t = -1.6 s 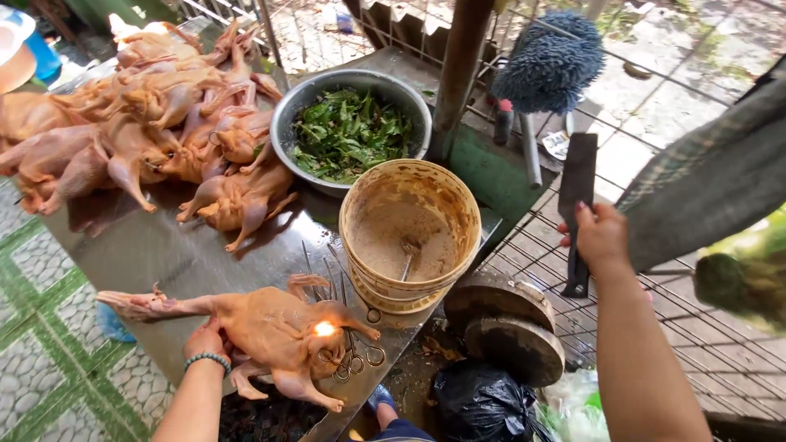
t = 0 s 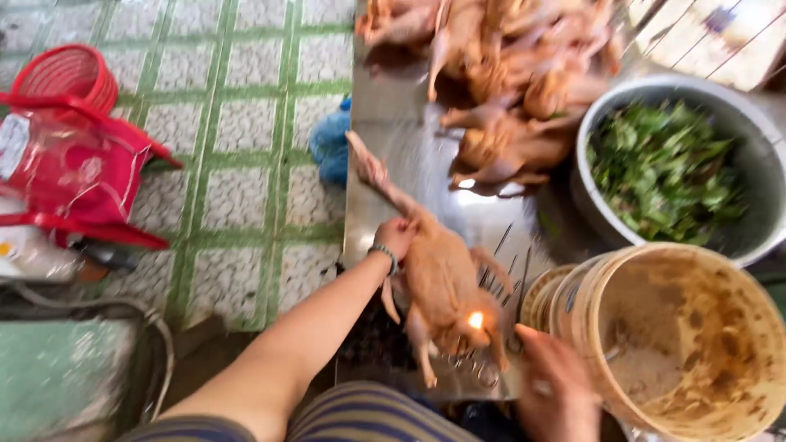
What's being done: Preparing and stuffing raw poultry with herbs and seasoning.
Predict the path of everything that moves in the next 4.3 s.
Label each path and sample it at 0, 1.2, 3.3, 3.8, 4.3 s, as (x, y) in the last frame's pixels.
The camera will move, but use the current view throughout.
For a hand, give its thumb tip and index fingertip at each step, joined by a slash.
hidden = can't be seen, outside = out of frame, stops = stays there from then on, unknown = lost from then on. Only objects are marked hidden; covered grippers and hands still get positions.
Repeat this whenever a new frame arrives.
seasoned whole duck: (440, 276) (433, 280) outside outside outside
left hand: (419, 227)/(414, 231) (383, 282)/(373, 272) unknown
right hand: (535, 364)/(543, 337) (479, 315)/(486, 303) outside (479, 136)/(483, 130) (476, 382)/(486, 370)

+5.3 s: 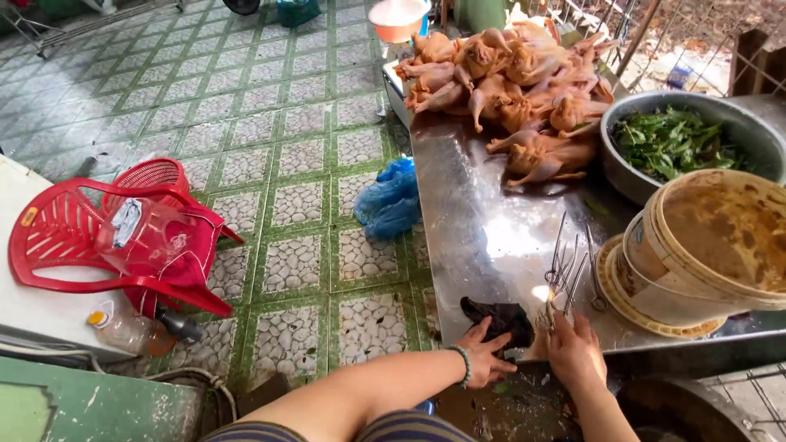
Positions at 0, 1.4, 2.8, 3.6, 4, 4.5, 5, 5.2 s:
bunch of metal skewers: (564, 276) (573, 261) hidden hidden hidden hidden hidden hidden
black cloth rag: (501, 323) (486, 326) (492, 255) (577, 242) (577, 242) hidden hidden hidden
left hand: (497, 380)/(515, 372) (469, 363)/(493, 351) (482, 277)/(491, 269) (588, 437)/(630, 432) outside outside outside outside
right hand: (555, 332)/(556, 311) (576, 287)/(579, 268) outside outside outside outside outside outside

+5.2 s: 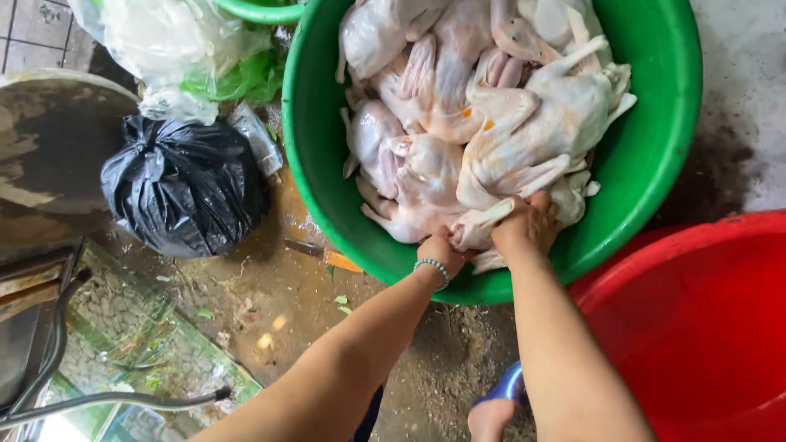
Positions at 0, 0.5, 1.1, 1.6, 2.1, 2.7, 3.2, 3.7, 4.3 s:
pale raw duck: (540, 131) (532, 253) (619, 408) (629, 400) (572, 395) hidden hidden hidden hidden
pale raw duck: (426, 187) (449, 234) (598, 375) (615, 334) hidden hidden hidden hidden hidden
left hand: (475, 253)/(452, 233) (418, 213)/(419, 221) (613, 345)/(606, 365) (605, 371)/(568, 337) (457, 302)/(446, 298) (202, 170)/(170, 88) unknown
right hand: (493, 216)/(506, 197) (590, 345)/(593, 318) outside/(643, 441) (585, 422)/(586, 422) (535, 399)/(536, 396) (354, 300)/(440, 219) unknown

